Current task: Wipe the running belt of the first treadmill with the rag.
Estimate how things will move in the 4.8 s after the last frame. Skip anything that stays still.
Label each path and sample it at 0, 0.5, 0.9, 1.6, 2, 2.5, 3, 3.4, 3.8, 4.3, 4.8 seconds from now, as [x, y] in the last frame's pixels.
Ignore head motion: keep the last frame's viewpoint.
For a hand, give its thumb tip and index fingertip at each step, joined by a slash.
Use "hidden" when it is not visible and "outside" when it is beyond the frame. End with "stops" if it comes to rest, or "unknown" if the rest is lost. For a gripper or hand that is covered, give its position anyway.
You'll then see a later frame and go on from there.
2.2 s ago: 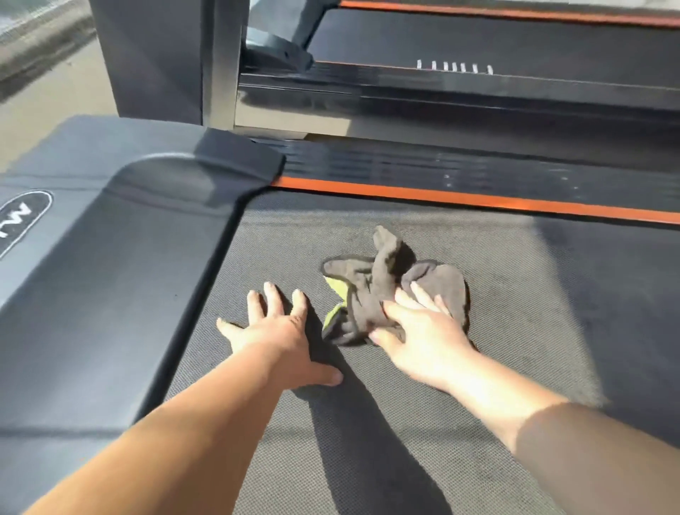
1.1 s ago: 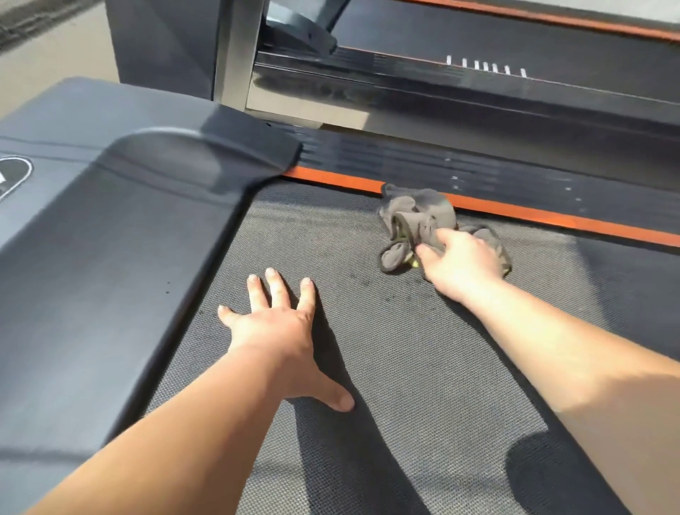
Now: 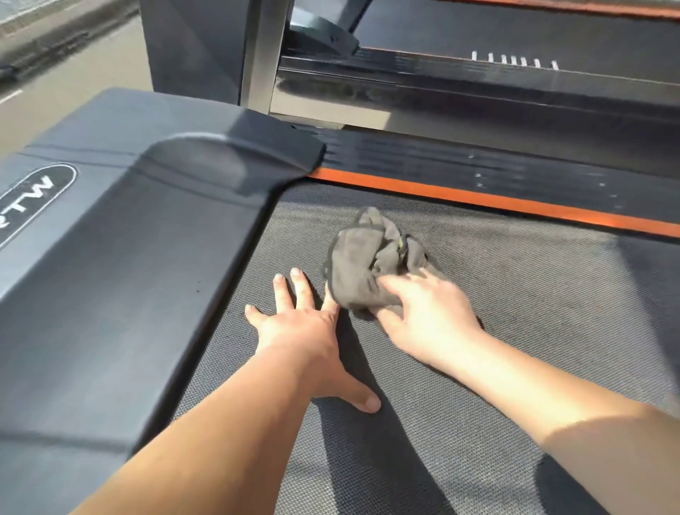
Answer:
gray rag with yellow-green underside: [377, 263] [411, 235] [422, 210] [403, 242] [414, 226] [440, 228] [465, 229] [483, 221] [418, 283] [404, 294] [573, 267]
left hand: [377, 410]/[330, 285] [378, 411]/[331, 278] [375, 408]/[332, 275] [378, 409]/[332, 277] [377, 411]/[330, 276] [378, 409]/[332, 275] [379, 409]/[332, 275] [377, 408]/[330, 274] [380, 409]/[332, 273] [383, 411]/[334, 274] [476, 412]/[427, 287]
right hand: [383, 305]/[382, 287] [398, 277]/[414, 276] [420, 241]/[432, 237] [393, 283]/[406, 281] [403, 267]/[414, 265] [428, 265]/[445, 266] [455, 268]/[471, 269] [491, 251]/[503, 242] [466, 319]/[444, 290] [432, 339]/[420, 315] [567, 306]/[577, 306]

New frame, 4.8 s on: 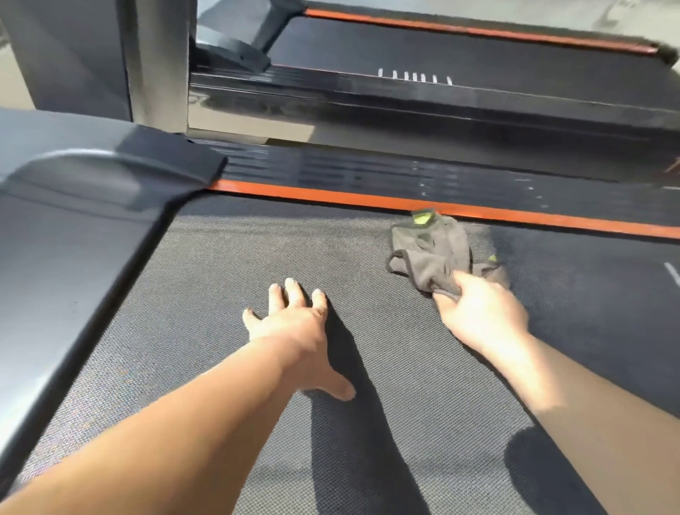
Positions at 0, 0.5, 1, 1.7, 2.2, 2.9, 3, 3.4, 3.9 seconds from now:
gray rag with yellow-green underside: [441, 255] [435, 252] [432, 266] [427, 270] [388, 273] [313, 243] [355, 218] [335, 244] [317, 258]
right hand: [437, 289]/[449, 289] [455, 282]/[458, 273] [459, 291]/[457, 276] [415, 318]/[430, 309] [377, 319]/[388, 303] [354, 255]/[337, 234] [382, 236]/[382, 227] [377, 265]/[356, 244] [343, 285]/[324, 262]

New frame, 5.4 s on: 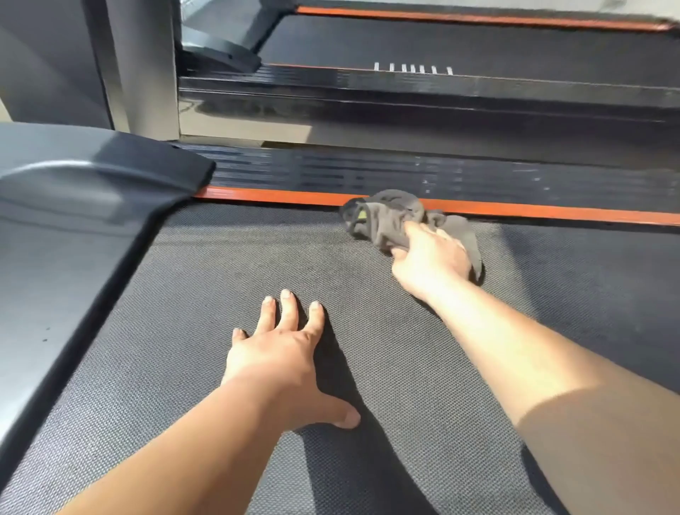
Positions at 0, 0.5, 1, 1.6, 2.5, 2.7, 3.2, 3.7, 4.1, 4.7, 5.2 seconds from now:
gray rag with yellow-green underside: hidden [421, 221] [450, 239] [440, 270] [499, 299] [472, 361] [557, 429] [543, 457] [577, 488] outside outside
left hand: [359, 421]/[319, 294] [358, 423]/[319, 294] [358, 423]/[317, 294] [364, 423]/[320, 294] [363, 422]/[317, 294] [362, 427]/[315, 297] outside/[410, 462] outside outside outside/[378, 514] outside/[378, 514]

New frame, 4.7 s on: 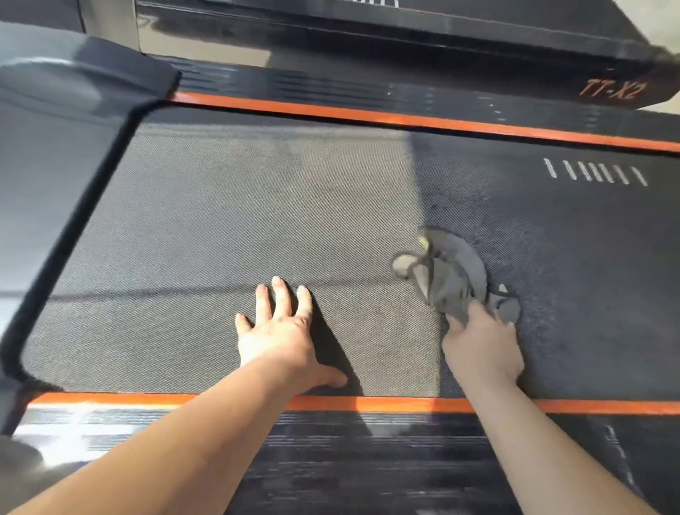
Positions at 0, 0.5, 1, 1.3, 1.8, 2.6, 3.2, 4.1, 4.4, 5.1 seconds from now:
gray rag with yellow-green underside: [452, 278] [449, 299] [397, 301] [374, 309] [429, 295] [361, 318] [404, 314] [425, 306] [428, 311] [505, 344]
left hand: [348, 379]/[301, 280] [348, 379]/[301, 280] [349, 379]/[300, 281] [350, 379]/[301, 281] [349, 379]/[302, 281] [351, 381]/[305, 285] [347, 380]/[303, 283] [466, 334]/[430, 285] [485, 322]/[428, 291] [541, 396]/[518, 359]
right hand: [453, 320]/[461, 317] [462, 323]/[465, 317] [431, 337]/[432, 306] [363, 377]/[364, 342] [412, 341]/[418, 329] [414, 349]/[397, 321] [422, 350]/[416, 306] [530, 359]/[526, 273] [549, 365]/[546, 275] [559, 377]/[543, 288]

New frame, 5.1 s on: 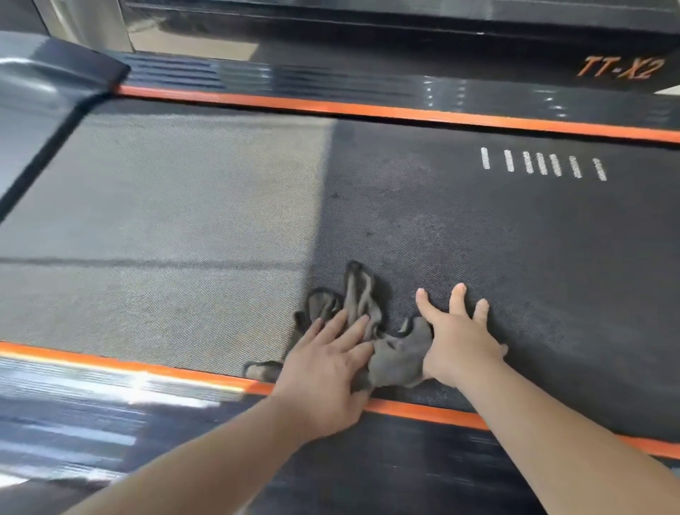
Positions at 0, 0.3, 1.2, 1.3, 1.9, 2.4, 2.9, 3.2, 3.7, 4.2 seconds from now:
gray rag with yellow-green underside: [351, 338] [309, 284] [349, 318] [361, 347] [325, 286] [328, 288] [356, 333] [305, 277] [357, 297] [369, 337]
left hand: [364, 392]/[369, 355] [330, 317]/[327, 295] [351, 376]/[360, 347] [349, 389]/[368, 358] [345, 319]/[327, 279] [339, 331]/[333, 313] [343, 377]/[356, 362] [327, 316]/[314, 288] [354, 334]/[365, 300] [350, 387]/[375, 356]
right hand: [407, 378]/[417, 284] [396, 383]/[414, 285] [406, 376]/[413, 285] [422, 365]/[415, 284] [397, 382]/[414, 285] [396, 381]/[415, 285] [414, 370]/[416, 284] [399, 382]/[415, 286] [402, 379]/[416, 285] [411, 373]/[415, 284]

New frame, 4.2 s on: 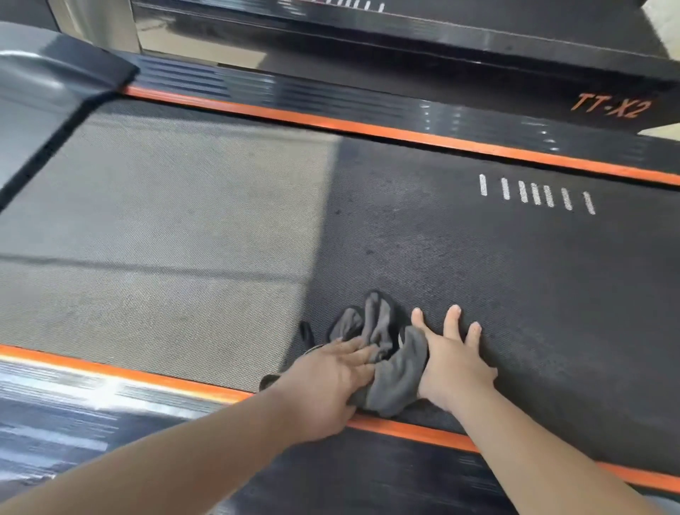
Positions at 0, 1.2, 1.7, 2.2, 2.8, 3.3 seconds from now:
gray rag with yellow-green underside: [367, 356] [339, 326] [430, 357] [422, 311] [413, 324] [432, 351]
left hand: [346, 405]/[371, 374] [335, 369]/[339, 336] [413, 386]/[425, 367] [403, 327]/[403, 312] [428, 356]/[417, 353] [434, 395]/[425, 391]
right hand: [405, 393]/[413, 305] [424, 397]/[439, 306] [461, 405]/[474, 325] [456, 405]/[472, 324] [456, 405]/[470, 325] [473, 401]/[468, 339]

